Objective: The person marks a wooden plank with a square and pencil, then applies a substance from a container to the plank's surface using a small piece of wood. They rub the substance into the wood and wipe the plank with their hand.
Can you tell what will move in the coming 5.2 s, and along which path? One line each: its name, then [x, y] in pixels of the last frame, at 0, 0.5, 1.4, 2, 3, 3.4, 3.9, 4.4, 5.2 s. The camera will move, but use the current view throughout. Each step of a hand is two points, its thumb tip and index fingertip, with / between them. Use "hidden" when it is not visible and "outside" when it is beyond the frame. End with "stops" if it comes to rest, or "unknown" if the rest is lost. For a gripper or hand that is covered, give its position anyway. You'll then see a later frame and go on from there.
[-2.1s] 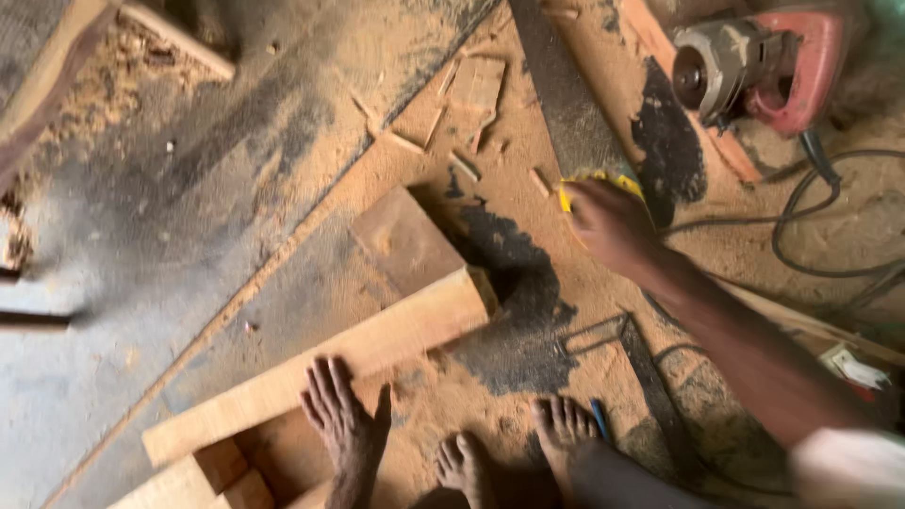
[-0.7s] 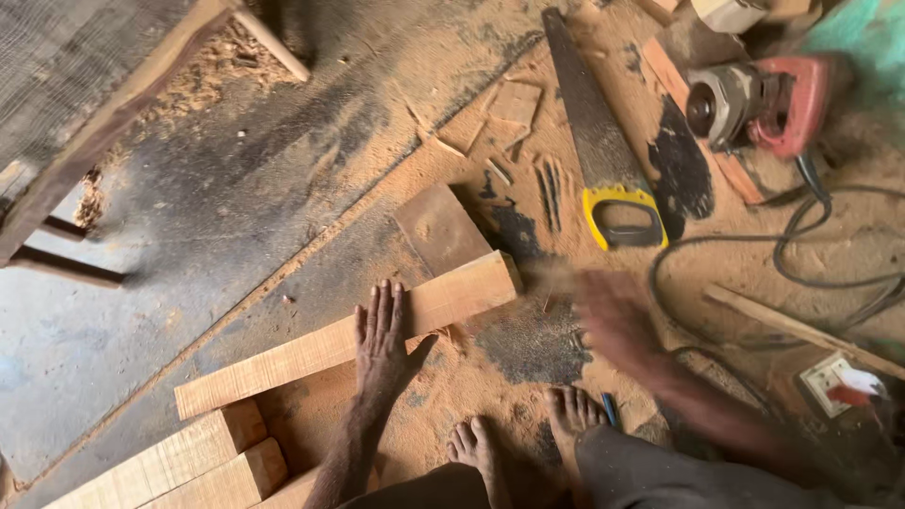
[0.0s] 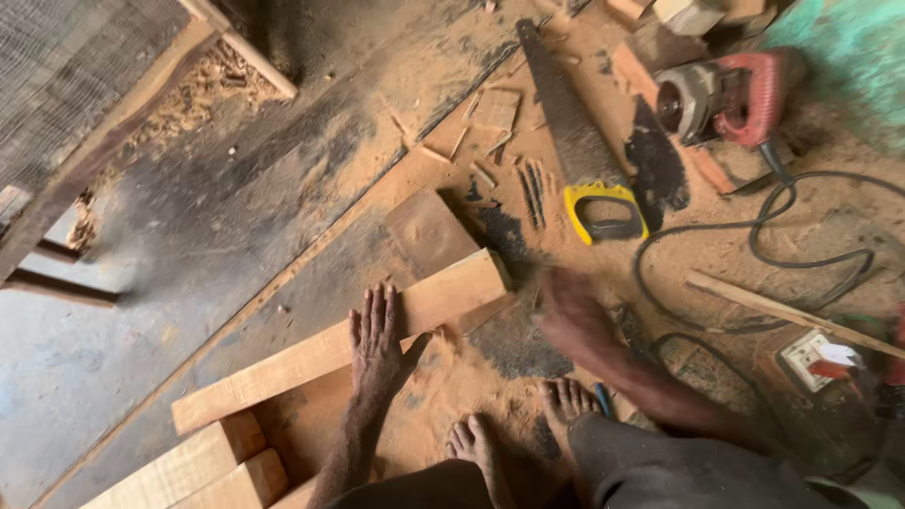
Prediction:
long tapered wooden plank: [344, 344] [328, 340] [328, 340] [328, 340] [328, 340] [328, 340] [301, 356] [303, 345] [334, 332]
left hand: [431, 337]/[386, 288] [536, 338]/[517, 272] [429, 297]/[484, 276] [394, 414]/[362, 384] [468, 445]/[458, 437] [489, 455]/[470, 435] [415, 339]/[365, 290] [424, 332]/[374, 280] [467, 326]/[434, 258]
right hand: [538, 310]/[535, 273] [569, 328]/[577, 289] [556, 404]/[559, 369] [578, 410]/[574, 370] [481, 314]/[485, 263] [472, 298]/[470, 234] [469, 274]/[466, 250] [468, 335]/[472, 258] [514, 352]/[509, 304]

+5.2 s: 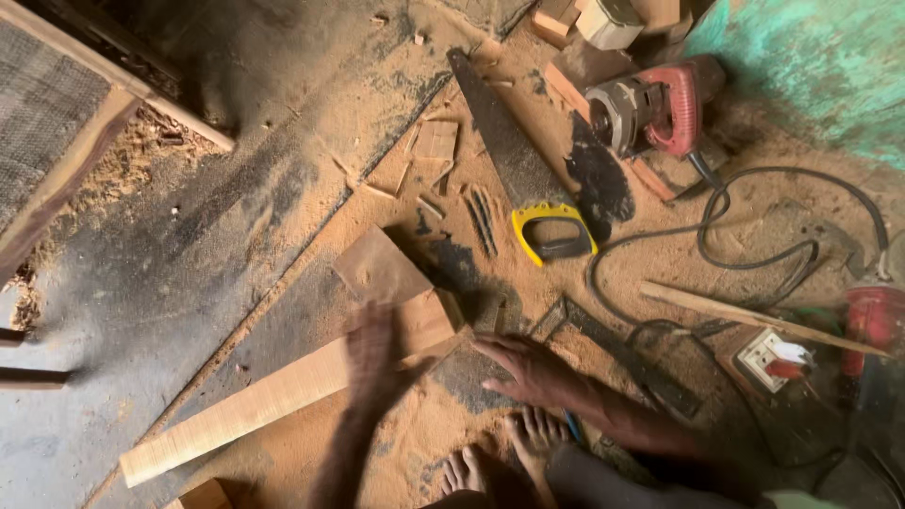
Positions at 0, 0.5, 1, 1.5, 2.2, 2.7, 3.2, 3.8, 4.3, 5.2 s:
long tapered wooden plank: [294, 387] [309, 378] [301, 379] [299, 388] [293, 391] [300, 372] [285, 399] [297, 374] [297, 363] [283, 396]
red electric circular saw: [651, 110] [651, 110] [651, 110] [651, 110] [651, 110] [651, 110] [651, 110] [645, 123] [642, 133] [612, 175]
left hand: [435, 363]/[394, 298] [485, 332]/[464, 285] [423, 374]/[416, 338] [448, 358]/[425, 293] [397, 365]/[347, 325] [392, 362]/[344, 316] [405, 365]/[366, 328] [440, 331]/[388, 285] [443, 298]/[406, 258] [382, 367]/[320, 321]
right hand: [485, 385]/[475, 335] [535, 358]/[530, 340] [533, 356]/[528, 341] [514, 372]/[507, 355] [571, 368]/[566, 350] [551, 380]/[547, 363] [686, 223]/[699, 200] [669, 142]/[672, 134] [531, 417]/[535, 408] [531, 358]/[522, 331]

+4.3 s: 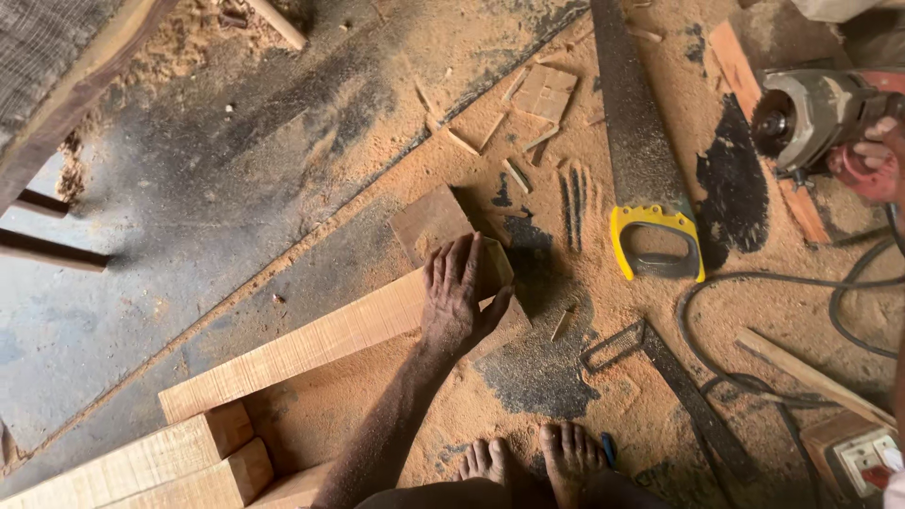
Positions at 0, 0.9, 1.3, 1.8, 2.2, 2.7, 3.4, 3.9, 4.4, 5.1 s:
long tapered wooden plank: [335, 334] [330, 335] [324, 325] [322, 328] [323, 322] [318, 331] [288, 344] [349, 311] stops
red electric circular saw: [837, 127] [799, 215] [544, 396] [583, 330] [574, 340] [755, 326] [897, 149] outside [859, 87] [859, 87]
left hand: [508, 284]/[476, 231] [423, 337]/[365, 275] [419, 331]/[363, 269] [418, 330]/[362, 271] [420, 328]/[364, 270] [519, 346]/[507, 278] [511, 279]/[471, 219] [460, 307]/[425, 252] [540, 385]/[551, 339] [389, 429]/[345, 405]
right hand: [564, 412]/[571, 405] [592, 379]/[589, 342] [578, 380]/[554, 306] [602, 341]/[602, 315] [597, 366]/[587, 318] [799, 357]/[803, 282] outside outside outside [687, 429]/[682, 398]

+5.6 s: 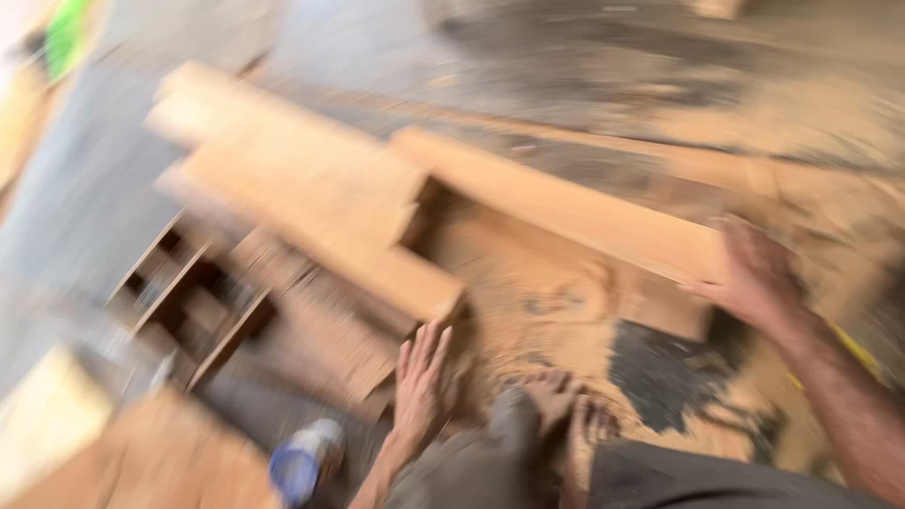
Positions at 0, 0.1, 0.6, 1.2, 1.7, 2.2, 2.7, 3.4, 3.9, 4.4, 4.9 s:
long tapered wooden plank: [566, 205] [573, 205] [578, 195] [599, 172] [581, 170] [590, 162] [601, 154] stops
long tapered wooden plank: [318, 238] [318, 238] [318, 238] [318, 238] [318, 238] [318, 238] [318, 238] [324, 243] [388, 202] [517, 262] [517, 262]
left hand: [456, 372]/[441, 331] [447, 372]/[430, 334] [421, 463]/[431, 426] [470, 297]/[443, 247] [391, 339]/[356, 305] [426, 243]/[384, 201] [426, 205]/[390, 164] [446, 353]/[446, 280] [472, 289]/[483, 214] [526, 366]/[515, 320] [540, 411]/[546, 366]
right hand: [689, 292]/[720, 227] [684, 283]/[715, 218] [685, 262]/[692, 224] [711, 265]/[754, 229] [690, 261]/[722, 201] unknown

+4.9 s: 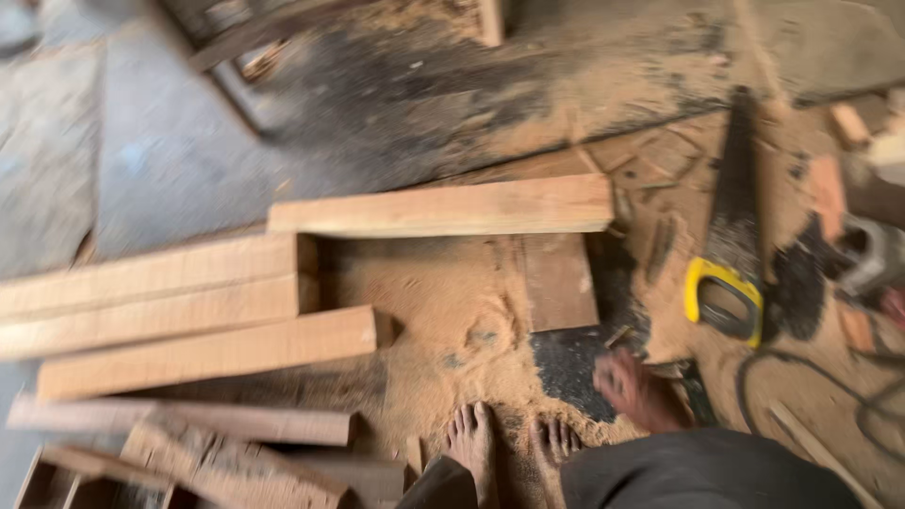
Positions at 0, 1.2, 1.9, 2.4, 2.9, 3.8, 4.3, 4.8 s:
long tapered wooden plank: [443, 209] [443, 209] [444, 248] [464, 229] [476, 228] [470, 242] [520, 248] [515, 253]
blue pencil: hidden outside outside outside [788, 475] outside outside [802, 480]
left hand: [495, 441]/[488, 394] [557, 284]/[557, 227] [538, 322]/[518, 268] [552, 288]/[560, 224] [620, 329]/[608, 256] [527, 284]/[532, 213] [579, 322]/[578, 260] [638, 399]/[653, 351]
right hand: [584, 359]/[586, 341] outside [558, 438]/[572, 424] [633, 444]/[652, 430] [745, 499]/[778, 494] [560, 429]/[568, 419] outside [755, 481]/[779, 479]

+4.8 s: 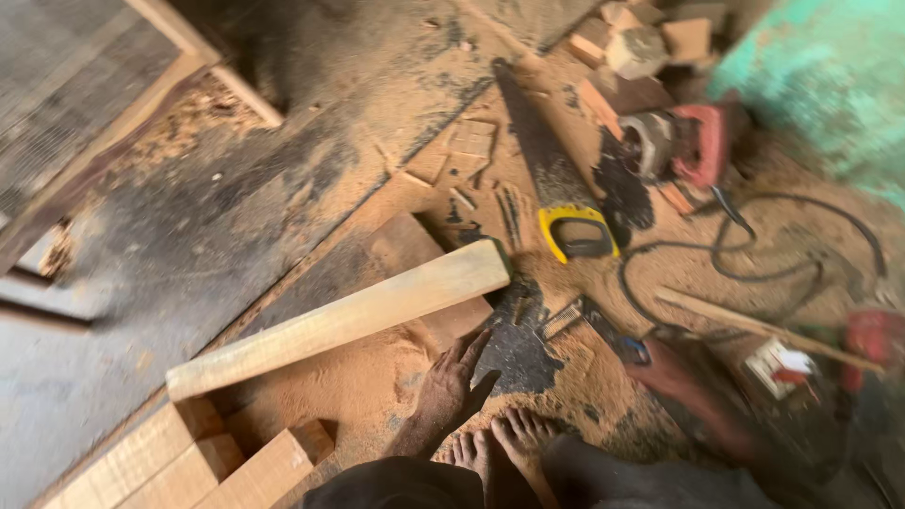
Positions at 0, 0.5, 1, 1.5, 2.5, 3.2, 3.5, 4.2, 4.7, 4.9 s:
black metal try square: [611, 335] [552, 363] [419, 282] [421, 284] [421, 290] [429, 293] [434, 295] [430, 287] [421, 311] [441, 318]
blue pencil: [638, 351] [591, 367] [573, 311] [590, 332] [549, 329] [497, 288] [498, 290] [592, 269] [605, 295] [598, 304]
left hand: [499, 377]/[486, 330] [477, 369]/[479, 354] [372, 338]/[385, 339] [366, 342]/[377, 346] [368, 345]/[379, 348] [374, 348]/[385, 352] [376, 348]/[385, 351] [374, 348]/[383, 344] [364, 338]/[372, 340] [373, 278]/[372, 272]
right hand: [627, 369]/[643, 353] [576, 381]/[587, 371] [579, 286]/[568, 307] [577, 323]/[573, 327] [519, 335]/[513, 328] [472, 292]/[466, 280] [473, 295]/[468, 283] [556, 272]/[551, 268] [575, 297]/[567, 292] [568, 304]/[560, 298]

